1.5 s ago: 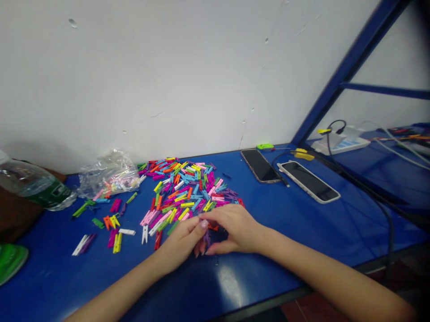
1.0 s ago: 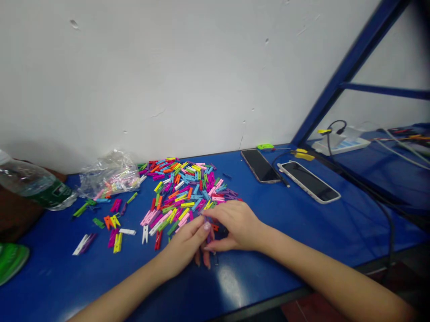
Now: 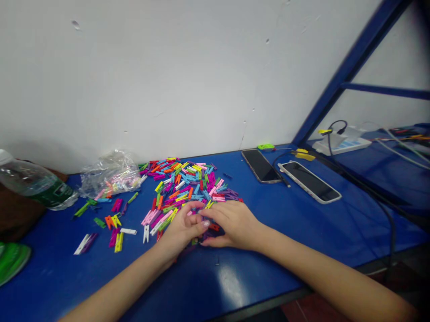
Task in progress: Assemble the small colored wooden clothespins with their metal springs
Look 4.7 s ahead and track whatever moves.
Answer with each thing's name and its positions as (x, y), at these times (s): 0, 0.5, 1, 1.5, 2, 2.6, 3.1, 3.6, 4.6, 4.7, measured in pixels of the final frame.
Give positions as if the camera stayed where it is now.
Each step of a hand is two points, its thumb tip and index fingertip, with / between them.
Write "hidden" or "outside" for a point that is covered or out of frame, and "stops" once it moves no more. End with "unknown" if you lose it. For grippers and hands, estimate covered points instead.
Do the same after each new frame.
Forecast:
purple wooden clothespin: (207, 224) (206, 227) (207, 229) (208, 226) (207, 233) (210, 240) (210, 239) (213, 228) stops
left hand: (209, 224)/(205, 208) (209, 220)/(206, 208) (210, 223)/(208, 211) (211, 219)/(209, 214) (211, 221)/(206, 242) (216, 230)/(206, 249) (215, 230)/(208, 250) (210, 222)/(205, 243) stops
right hand: (204, 247)/(202, 218) (203, 246)/(206, 219) (204, 245)/(211, 222) (206, 241)/(208, 217) (204, 244)/(209, 217) (205, 254)/(216, 230) (207, 248)/(217, 231) (207, 237)/(220, 224) (211, 221)/(220, 231) (211, 222)/(219, 231)

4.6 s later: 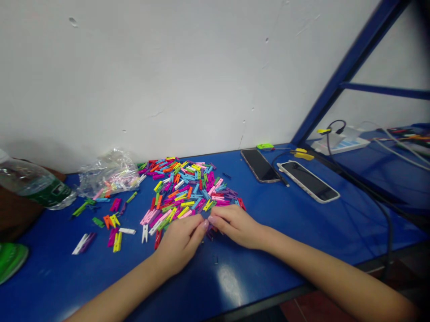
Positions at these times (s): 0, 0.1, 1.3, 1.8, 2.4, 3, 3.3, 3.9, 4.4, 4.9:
purple wooden clothespin: (210, 225) (209, 226) (212, 232) (220, 236) (220, 233) (203, 196) (203, 200) (204, 204) (203, 205) (216, 184)
left hand: (208, 224)/(201, 240) (207, 224)/(202, 241) (212, 231)/(204, 245) (216, 241)/(208, 248) (215, 234)/(209, 244) (202, 200)/(202, 215) (201, 203)/(204, 215) (203, 204)/(203, 215) (204, 206)/(203, 216) (192, 199)/(193, 196)

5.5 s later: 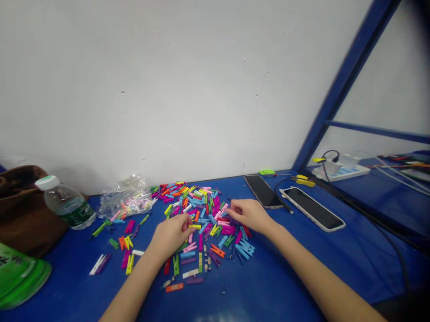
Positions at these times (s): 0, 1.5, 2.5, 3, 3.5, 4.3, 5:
left hand: (194, 230)/(190, 228) (205, 234)/(205, 225) (203, 227)/(205, 218) (203, 227)/(205, 218) (202, 227)/(205, 221) (200, 227)/(204, 220) (201, 229)/(204, 218)
right hand: (227, 210)/(237, 216) (207, 231)/(207, 232) (211, 227)/(208, 226) (213, 233)/(213, 230) (212, 232)/(214, 230) (213, 229)/(213, 228) (215, 220)/(210, 215)

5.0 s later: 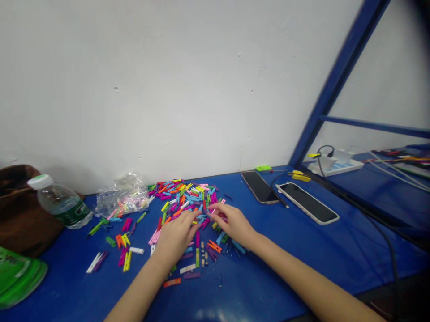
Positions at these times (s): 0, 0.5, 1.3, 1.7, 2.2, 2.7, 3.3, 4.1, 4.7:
left hand: (198, 225)/(201, 214) (199, 226)/(201, 217) (202, 230)/(205, 215) (203, 232)/(205, 215) (201, 231)/(203, 213) (200, 228)/(203, 213) (201, 230)/(204, 215) (205, 234)/(205, 217) (198, 230)/(203, 214)
right hand: (211, 216)/(207, 211) (209, 222)/(203, 223) (210, 223)/(207, 219) (209, 224)/(207, 221) (208, 226)/(206, 226) (207, 227)/(206, 226) (208, 229)/(206, 226) (207, 227)/(208, 227) (205, 233)/(204, 229)

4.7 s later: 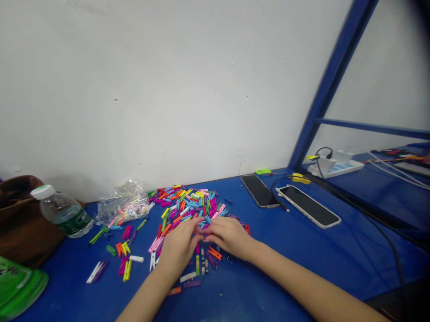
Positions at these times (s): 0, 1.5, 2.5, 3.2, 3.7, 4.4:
purple clothespin half with spring: (203, 233) (205, 233) (206, 233) (207, 234) stops
left hand: (198, 237)/(203, 220) (204, 237)/(196, 223) (207, 240)/(204, 239) (207, 240)/(204, 240) (209, 243)/(208, 240) (209, 243)/(209, 237)
right hand: (205, 239)/(204, 236) (206, 229)/(210, 240) (230, 212)/(231, 210) (231, 208)/(230, 207) (228, 231)/(228, 225) (226, 234)/(226, 224)

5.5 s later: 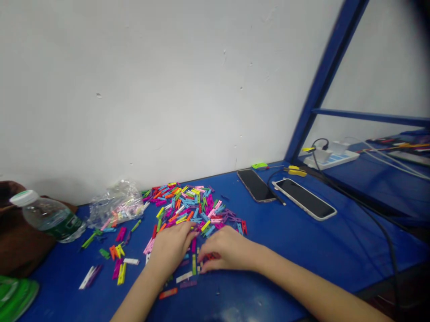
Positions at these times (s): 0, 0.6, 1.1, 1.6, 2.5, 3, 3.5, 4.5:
purple clothespin half: (189, 284) (194, 273) (197, 264) (212, 228) (207, 229) (204, 225) stops
left hand: (195, 233)/(196, 227) (198, 236)/(198, 231) (196, 236)/(198, 231) (200, 237)/(199, 231) (201, 237)/(200, 236) (200, 234)/(202, 232) (199, 232)/(200, 223) (201, 235)/(198, 222)
right hand: (202, 275)/(200, 265) (196, 271)/(195, 268) (199, 268)/(200, 259) (208, 231)/(206, 229) (203, 231)/(199, 230) (206, 224)/(202, 224) (207, 223)/(204, 211) (206, 225)/(207, 221)

